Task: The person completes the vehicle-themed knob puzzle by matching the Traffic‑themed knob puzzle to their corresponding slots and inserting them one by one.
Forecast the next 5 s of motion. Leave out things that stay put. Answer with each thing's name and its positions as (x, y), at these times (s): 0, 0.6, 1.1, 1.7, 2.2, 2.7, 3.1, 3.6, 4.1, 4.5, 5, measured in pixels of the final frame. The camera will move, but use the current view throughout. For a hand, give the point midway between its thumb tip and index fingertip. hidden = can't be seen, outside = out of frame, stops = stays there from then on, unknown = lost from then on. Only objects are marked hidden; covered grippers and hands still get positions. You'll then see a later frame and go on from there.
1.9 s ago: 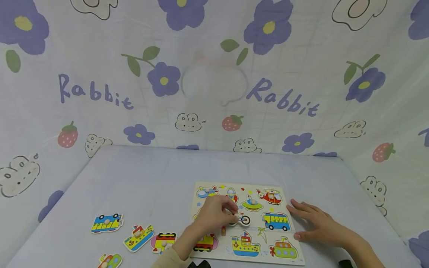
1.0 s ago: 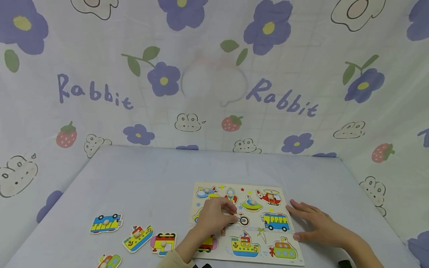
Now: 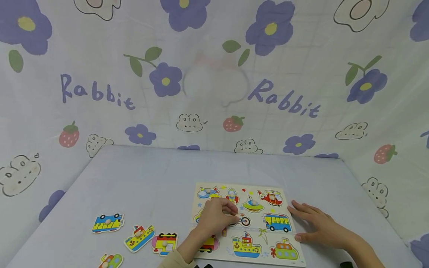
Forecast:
left hand: (240, 208) (240, 208) (240, 208) (241, 208) (239, 209) (180, 214) (128, 215) (123, 215) stops

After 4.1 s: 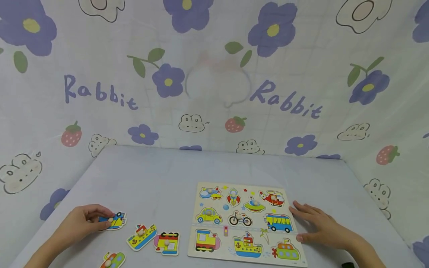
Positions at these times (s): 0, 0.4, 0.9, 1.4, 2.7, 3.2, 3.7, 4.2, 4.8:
blue bus puzzle piece: (111, 221) (111, 221) (111, 221) (124, 210) (222, 210) (243, 211) (250, 213) (258, 212) (274, 215)
left hand: (126, 211) (126, 212) (126, 211) (137, 199) (229, 199) (247, 200) (253, 203) (260, 204) (275, 207)

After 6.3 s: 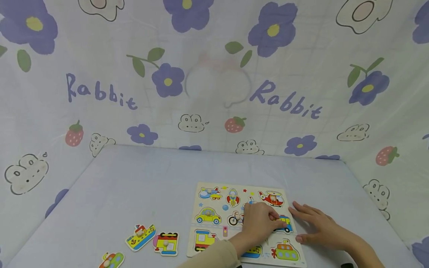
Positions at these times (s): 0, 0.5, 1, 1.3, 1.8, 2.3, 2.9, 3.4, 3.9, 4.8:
train puzzle piece: (166, 243) (166, 243) (166, 243) (166, 243) (166, 243) (166, 243) (166, 243) (166, 243) (166, 243) (170, 226)
left hand: (281, 214) (281, 213) (280, 211) (280, 210) (206, 201) (173, 218) (177, 231) (177, 232) (177, 234) (180, 216)

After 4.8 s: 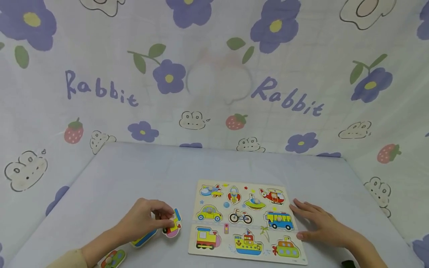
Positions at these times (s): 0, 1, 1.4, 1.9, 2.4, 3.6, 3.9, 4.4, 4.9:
train puzzle piece: (172, 223) (194, 232) (202, 239) (206, 240) stops
left hand: (182, 213) (203, 220) (208, 226) (214, 229) (216, 229) (187, 207) (158, 205) (155, 218) (155, 220)

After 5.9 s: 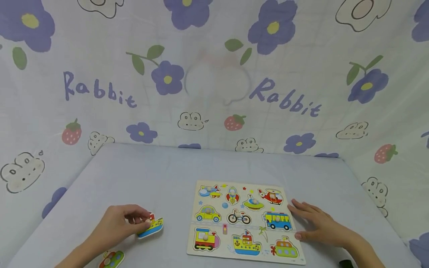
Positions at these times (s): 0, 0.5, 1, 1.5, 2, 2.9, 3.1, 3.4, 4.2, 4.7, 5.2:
ship puzzle piece: (150, 226) (174, 222) (207, 226) (228, 235) (239, 239) (247, 245) stops
left hand: (161, 213) (184, 210) (213, 214) (232, 221) (241, 223) (249, 229) (250, 230) (247, 229) (142, 218) (128, 237) (126, 244)

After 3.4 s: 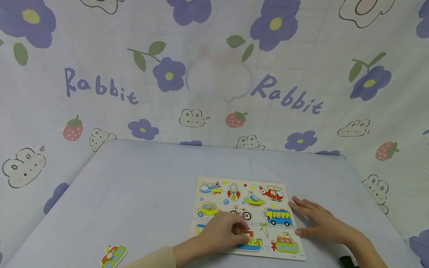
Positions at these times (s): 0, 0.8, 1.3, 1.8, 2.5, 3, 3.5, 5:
green submarine puzzle piece: (114, 257) (114, 257) (114, 257) (115, 255) (117, 255) (118, 253) (136, 235) (240, 229)
left hand: (248, 225) (144, 214) (130, 232) (129, 239) (126, 241) (132, 235) (149, 220) (243, 215)

